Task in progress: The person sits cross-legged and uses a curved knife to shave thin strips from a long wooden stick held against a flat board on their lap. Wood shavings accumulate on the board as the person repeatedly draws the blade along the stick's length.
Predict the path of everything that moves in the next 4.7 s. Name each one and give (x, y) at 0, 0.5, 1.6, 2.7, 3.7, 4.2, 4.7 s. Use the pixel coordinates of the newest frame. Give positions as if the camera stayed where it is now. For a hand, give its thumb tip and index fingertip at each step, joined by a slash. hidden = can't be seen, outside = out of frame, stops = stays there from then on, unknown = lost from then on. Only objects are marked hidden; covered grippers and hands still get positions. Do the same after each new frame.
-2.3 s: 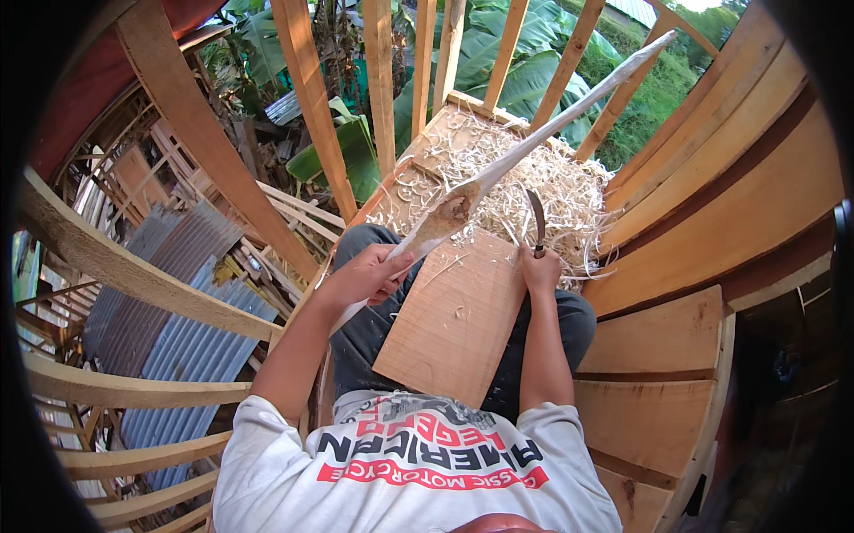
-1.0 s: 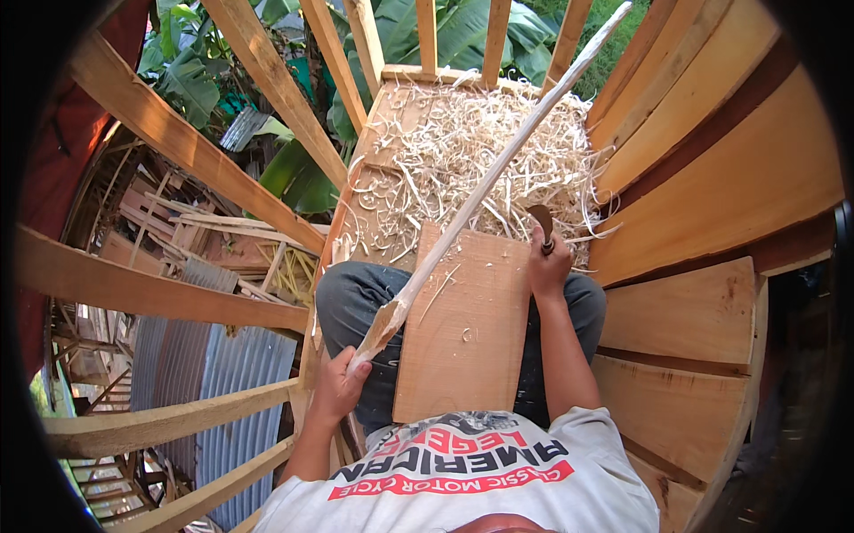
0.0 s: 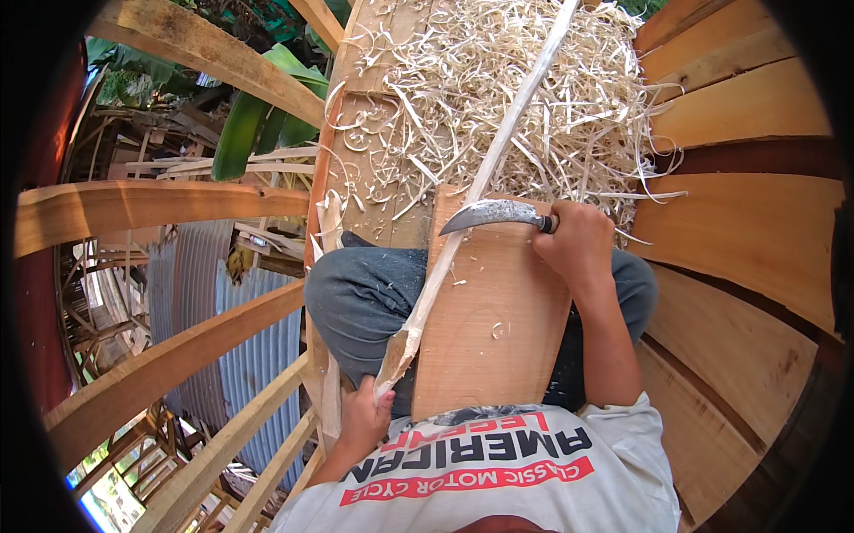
long pale wooden stick: (478, 187) (452, 197) (465, 186) (486, 144) (485, 150) (486, 142) (502, 145)
curved knife: (514, 213) (510, 141) (562, 68) (615, 113) (615, 112) (543, 167) (678, 105)
left hand: (394, 391)/(381, 391) (396, 387)/(388, 389) (397, 384)/(387, 384) (377, 381)/(365, 387) (368, 374)/(359, 385) stops
right hand: (548, 225)/(557, 223) (537, 166)/(550, 167) (565, 110)/(568, 125) (615, 169)/(599, 189) (611, 166)/(591, 180) (598, 173)/(580, 185) (650, 138)/(632, 135)

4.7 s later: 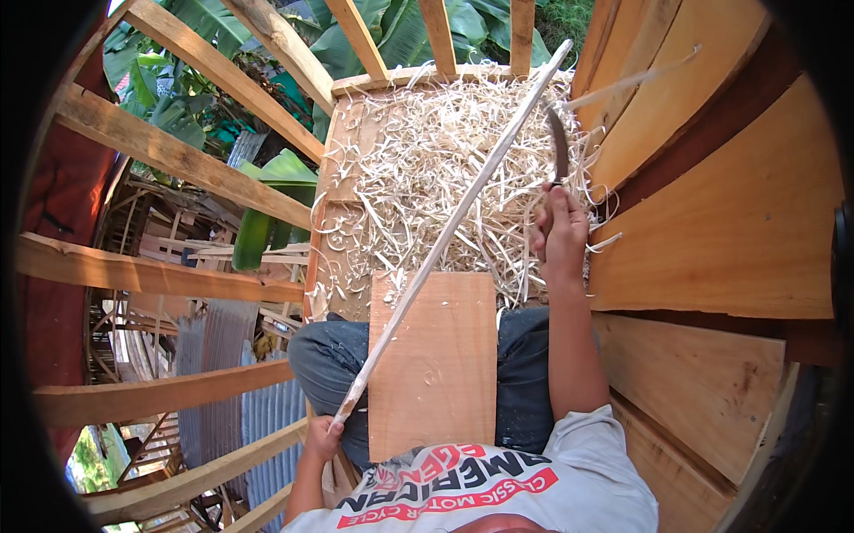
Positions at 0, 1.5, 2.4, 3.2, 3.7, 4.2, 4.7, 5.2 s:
long pale wooden stick: (447, 233) (430, 253) (441, 261) (432, 271) (404, 275) (390, 273) (421, 260) (430, 254)
curved knife: (560, 153) (488, 159) (466, 219) (445, 258) (420, 217) (421, 123) (537, 77) (475, 79)
left hand: (340, 424)/(338, 437) (344, 422)/(340, 439) (368, 428)/(351, 436) (369, 428)/(354, 439) (371, 424)/(363, 434) stops
right hand: (537, 196)/(522, 199) (501, 167)/(530, 192) (475, 227)/(514, 239) (452, 270)/(496, 273) (427, 229)/(477, 226) (430, 131)/(488, 131) (534, 101)/(569, 135) (471, 102)/(521, 117)

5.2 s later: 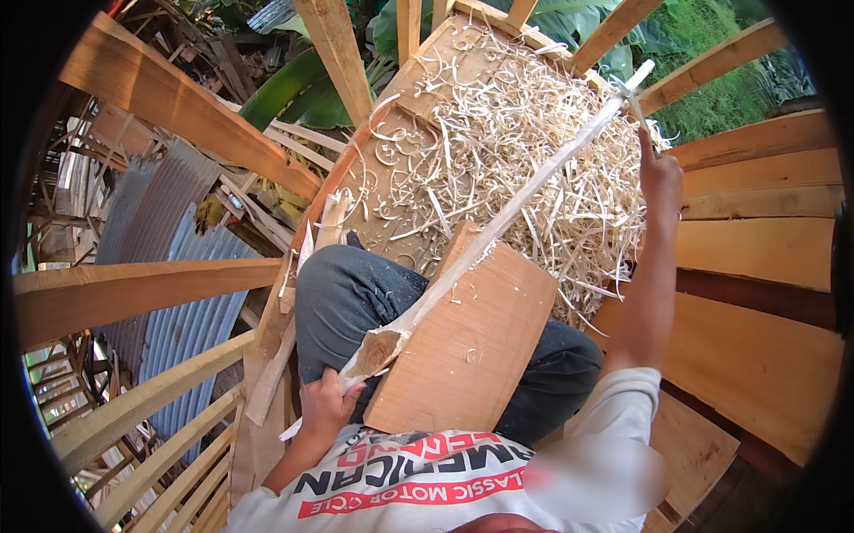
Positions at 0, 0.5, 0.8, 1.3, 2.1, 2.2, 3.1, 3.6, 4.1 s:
long pale wooden stick: (496, 227) (491, 206) (470, 194) (501, 227) (486, 264) (475, 256) (477, 269) (475, 279) (484, 275)
curved knife: (639, 115) (653, 177) (611, 217) (595, 214) (572, 242) (561, 256) (614, 170) (527, 253) (621, 178)
left hand: (365, 384)/(340, 382) (359, 382)/(337, 382) (339, 381)/(321, 384) (350, 384)/(325, 383) (351, 383)/(322, 383) (350, 385)/(323, 385) (358, 387)/(333, 385) stops
right hand: (630, 132)/(645, 168) (653, 190)/(649, 224) (588, 228)/(580, 258) (568, 233)/(547, 235) (557, 261)/(561, 285) (552, 276)/(557, 298) (619, 202)/(626, 212) (548, 275)/(555, 278) (623, 209)/(629, 220)

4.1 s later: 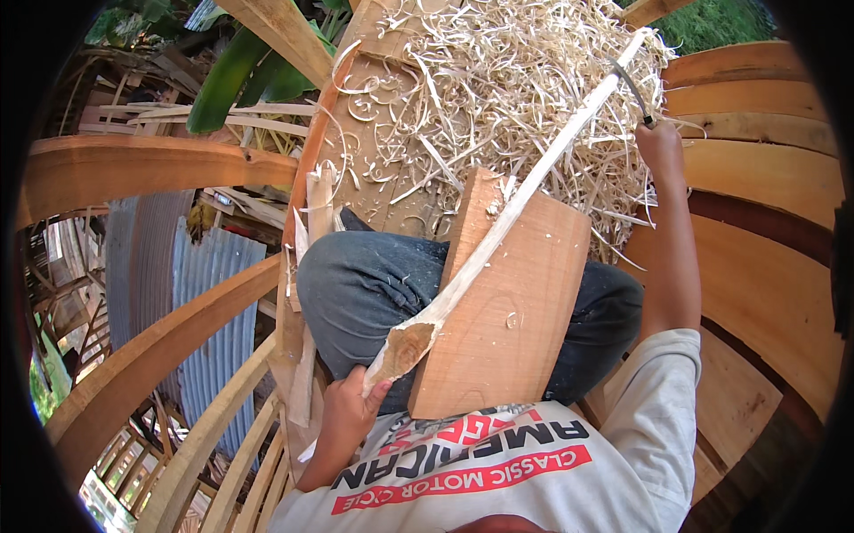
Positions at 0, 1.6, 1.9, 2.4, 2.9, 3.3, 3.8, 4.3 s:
long pale wooden stick: (504, 223) (496, 222) (483, 220) (464, 204) (481, 200) (502, 186) (520, 193) (558, 276)
curved knife: (635, 93) (614, 97) (526, 203) (535, 123) (588, 51) (642, 92) (612, 161) (612, 169)
left hand: (390, 383)/(369, 386) (391, 383)/(378, 386) (384, 380)/(378, 384) (393, 381)/(385, 382) (394, 381)/(386, 386) (388, 380)/(381, 383) (391, 392)/(366, 382) (464, 454)/(440, 432)
right hand: (644, 128)/(650, 139) (621, 131)/(627, 146) (552, 216)/(561, 221) (565, 144)/(578, 147) (604, 80)/(615, 82) (640, 119)/(645, 130) (567, 191)/(548, 177) (558, 193)/(556, 197)

